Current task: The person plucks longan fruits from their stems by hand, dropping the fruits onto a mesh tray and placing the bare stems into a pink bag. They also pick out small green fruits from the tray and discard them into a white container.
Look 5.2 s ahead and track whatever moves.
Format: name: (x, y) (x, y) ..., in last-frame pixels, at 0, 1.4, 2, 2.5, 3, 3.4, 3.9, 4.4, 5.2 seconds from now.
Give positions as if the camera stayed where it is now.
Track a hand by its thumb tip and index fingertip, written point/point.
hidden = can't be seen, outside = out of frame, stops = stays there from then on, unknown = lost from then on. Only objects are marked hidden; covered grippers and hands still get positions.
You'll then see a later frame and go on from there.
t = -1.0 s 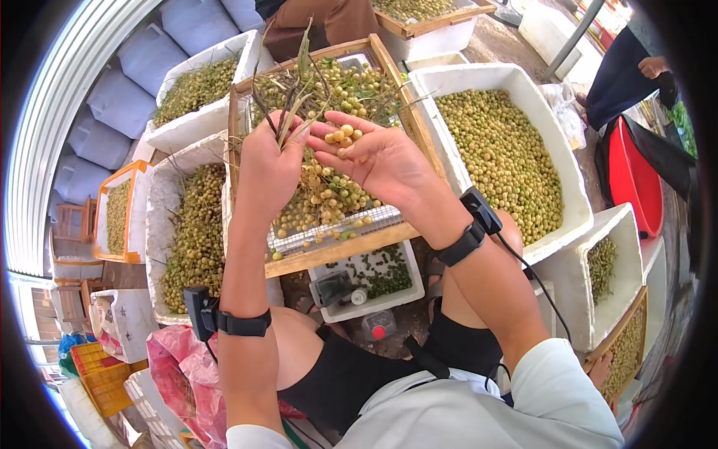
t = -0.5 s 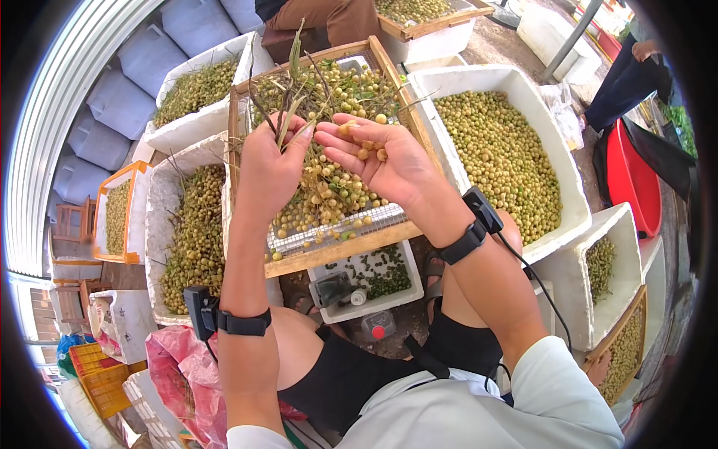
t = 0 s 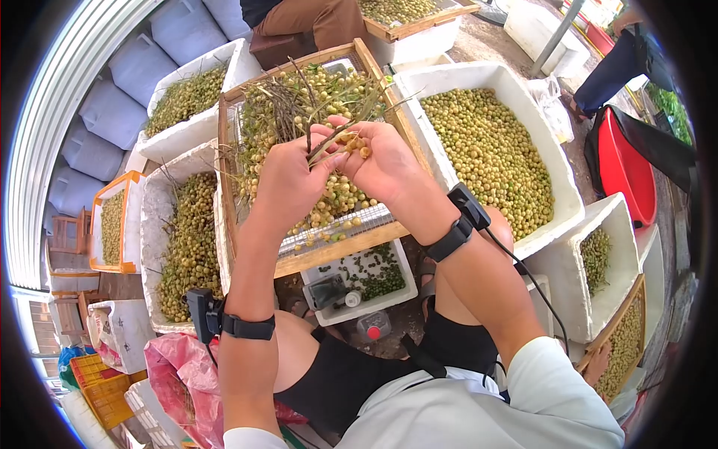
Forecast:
bundle of bare longan stems: (311, 148) (223, 142) (202, 145) (214, 134) (233, 127) (216, 131) (198, 138) (172, 165) (191, 167)
small cluster of longan fruits: hidden hidden (280, 192) (285, 188) (290, 189) (301, 186) (308, 178) hidden hidden
left hand: (340, 157)/(337, 149) (248, 131)/(251, 155) (226, 114)/(230, 143) (228, 109)/(236, 135) (249, 104)/(253, 134) (226, 108)/(234, 134) (205, 112)/(215, 134) (171, 139)/(179, 150) (194, 142)/(191, 155)
right hand: (352, 125)/(332, 119) (493, 129)/(497, 123) (259, 145)/(256, 173) (275, 155)/(274, 160) (282, 153)/(273, 165) (291, 151)/(284, 163) (298, 157)/(292, 158) (441, 95)/(430, 90) (294, 222)/(294, 217)

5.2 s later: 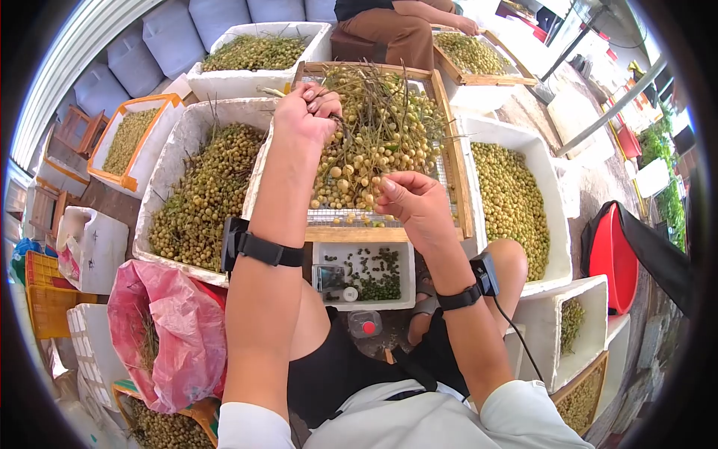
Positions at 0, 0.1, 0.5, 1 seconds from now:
bundle of bare longan stems: (296, 99) (293, 96) (301, 96) (282, 96)
small longan sprig: (377, 185) (378, 191) (362, 185) (409, 211)
left hand: (307, 81)/(307, 87) (304, 79)/(303, 86) (311, 78)/(312, 85) (284, 72)/(295, 79)
right hand: (389, 182)/(385, 180) (396, 182)/(382, 178) (372, 163)/(359, 162) (424, 199)/(410, 183)

